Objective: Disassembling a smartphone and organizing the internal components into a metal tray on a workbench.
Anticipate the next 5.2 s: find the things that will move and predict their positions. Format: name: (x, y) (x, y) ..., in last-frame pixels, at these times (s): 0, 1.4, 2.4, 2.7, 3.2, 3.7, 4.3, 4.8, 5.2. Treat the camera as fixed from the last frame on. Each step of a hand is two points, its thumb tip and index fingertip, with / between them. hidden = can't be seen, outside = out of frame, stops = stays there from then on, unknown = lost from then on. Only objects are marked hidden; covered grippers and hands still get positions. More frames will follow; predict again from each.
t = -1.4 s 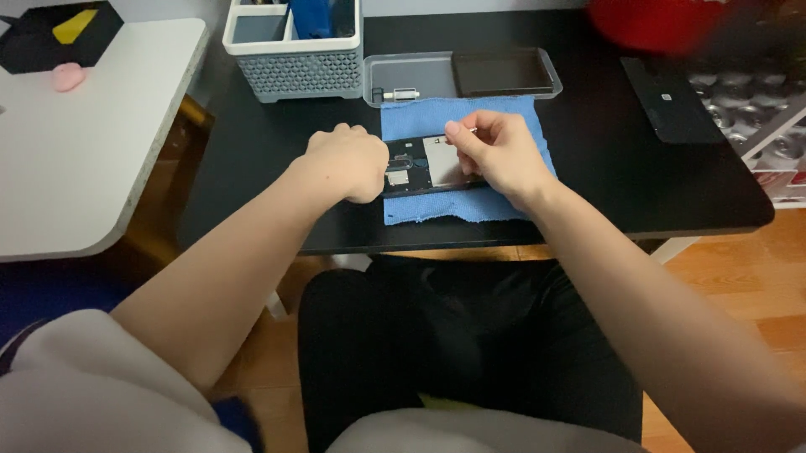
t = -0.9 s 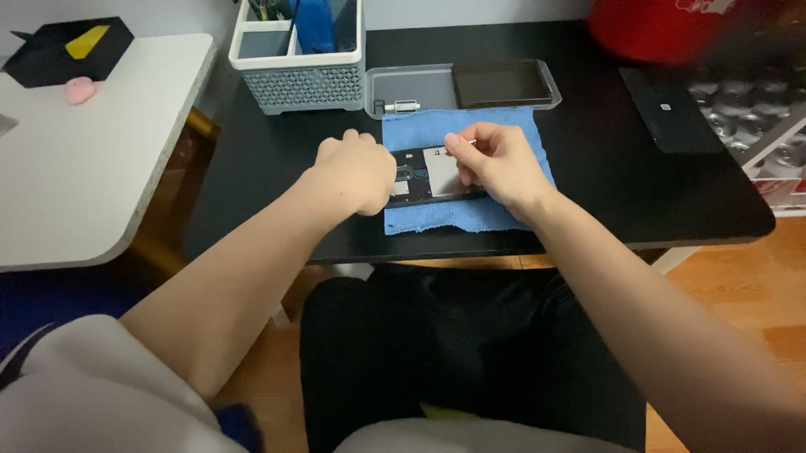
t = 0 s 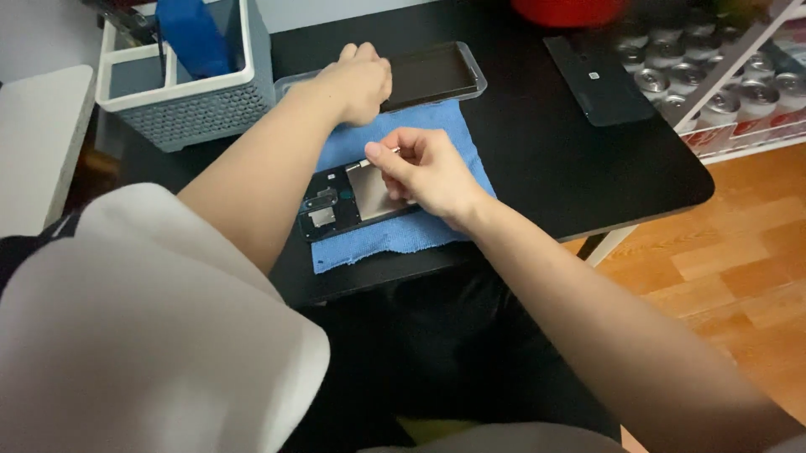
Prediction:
opened black smartphone: (365, 193) (365, 193) (378, 189) (375, 191) (373, 179) (386, 152) (379, 162) (389, 136) (392, 164)
small silver screwdriver: (380, 156) (372, 155) (446, 123) (436, 134) (453, 120) (460, 121) (446, 131) (462, 108) (451, 145)
left hand: (366, 95)/(382, 88) (269, 162)/(290, 157) (336, 246)/(310, 164) (335, 250)/(307, 177) (315, 178)/(317, 168) (334, 142)/(339, 143) (329, 154)/(319, 150) (332, 113)/(327, 121) (337, 147)/(330, 149)
right hand: (369, 149)/(376, 166) (362, 145)/(373, 158) (454, 99)/(450, 120) (438, 114)/(442, 140) (455, 101)/(451, 125) (470, 102)/(466, 130) (446, 109)/(445, 131) (459, 88)/(461, 113) (440, 127)/(455, 142)

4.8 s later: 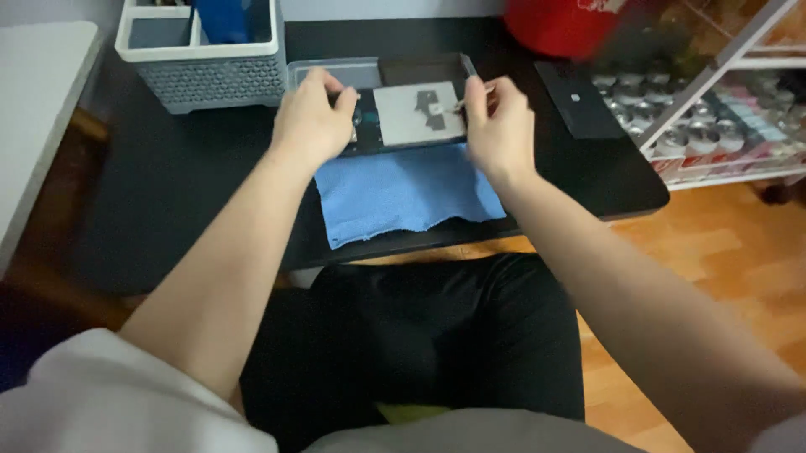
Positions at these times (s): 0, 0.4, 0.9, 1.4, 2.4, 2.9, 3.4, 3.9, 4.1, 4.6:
opened black smartphone: (403, 116) (400, 145) (398, 150) stops
small silver screwdriver: (472, 98) (455, 134) (454, 140) (456, 143) (456, 146) (468, 136) (470, 135) (440, 106) (423, 113) hidden
left hand: (351, 89)/(344, 98) (350, 124)/(342, 126) (316, 138)/(323, 128) (320, 139)/(327, 129) (320, 134)/(330, 134) (295, 77)/(314, 85) outside outside/(305, 11) outside outside
right hand: (472, 78)/(470, 103) (449, 114)/(457, 133) (453, 119)/(463, 142) (455, 125)/(463, 145) (452, 130)/(465, 147) (467, 119)/(471, 141) (468, 128)/(471, 135) (436, 103)/(433, 101) (427, 104)/(414, 103) (376, 112)/(377, 71)

